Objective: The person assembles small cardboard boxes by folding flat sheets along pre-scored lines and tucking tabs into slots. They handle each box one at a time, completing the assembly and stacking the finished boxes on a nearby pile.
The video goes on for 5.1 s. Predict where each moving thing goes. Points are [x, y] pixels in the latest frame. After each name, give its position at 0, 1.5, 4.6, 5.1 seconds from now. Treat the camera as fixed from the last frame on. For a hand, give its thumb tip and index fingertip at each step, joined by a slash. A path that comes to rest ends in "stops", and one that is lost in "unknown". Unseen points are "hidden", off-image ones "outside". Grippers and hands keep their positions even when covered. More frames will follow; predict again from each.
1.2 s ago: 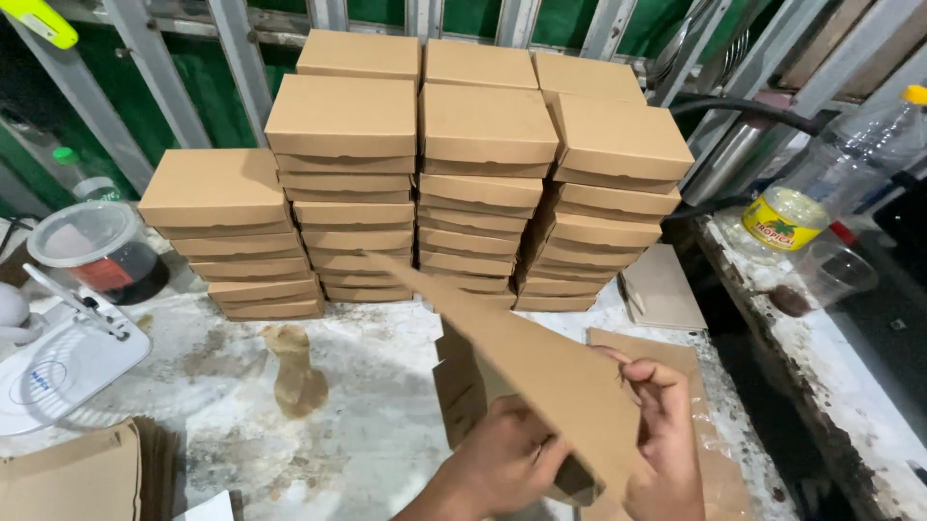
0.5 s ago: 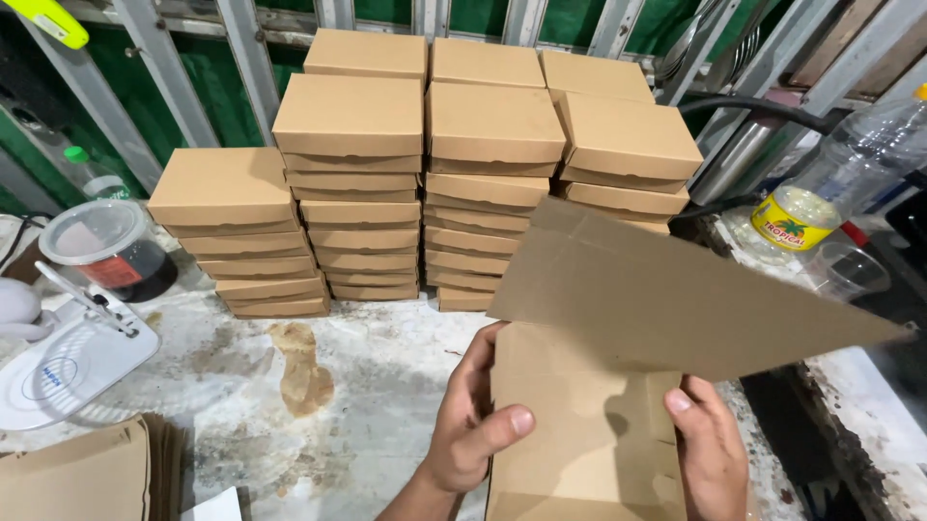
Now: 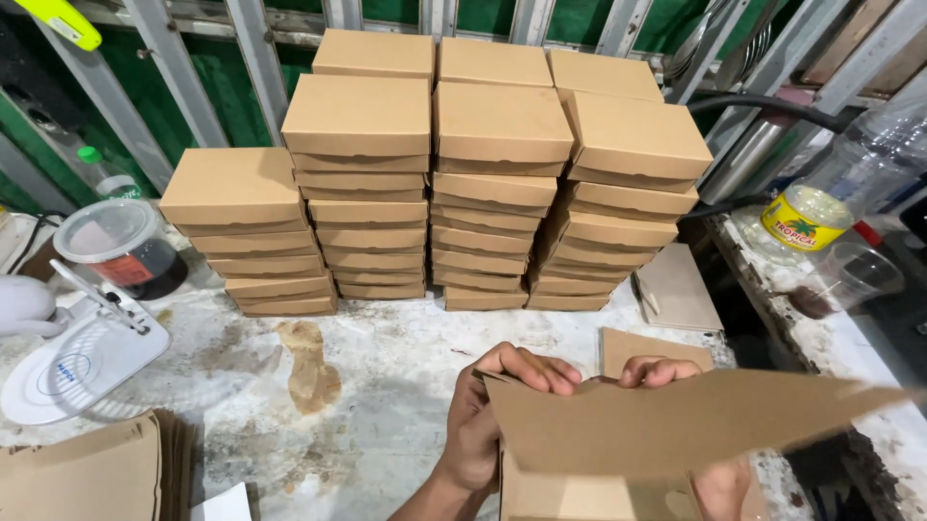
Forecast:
partly folded brown cardboard box: [630, 434] [653, 374] [686, 429] [698, 398]
left hand: [532, 398]/[545, 391] [618, 429]/[625, 423] [583, 420]/[594, 365] [587, 411]/[599, 366]
right hand: [693, 395]/[652, 385] [660, 396]/[677, 359] unknown

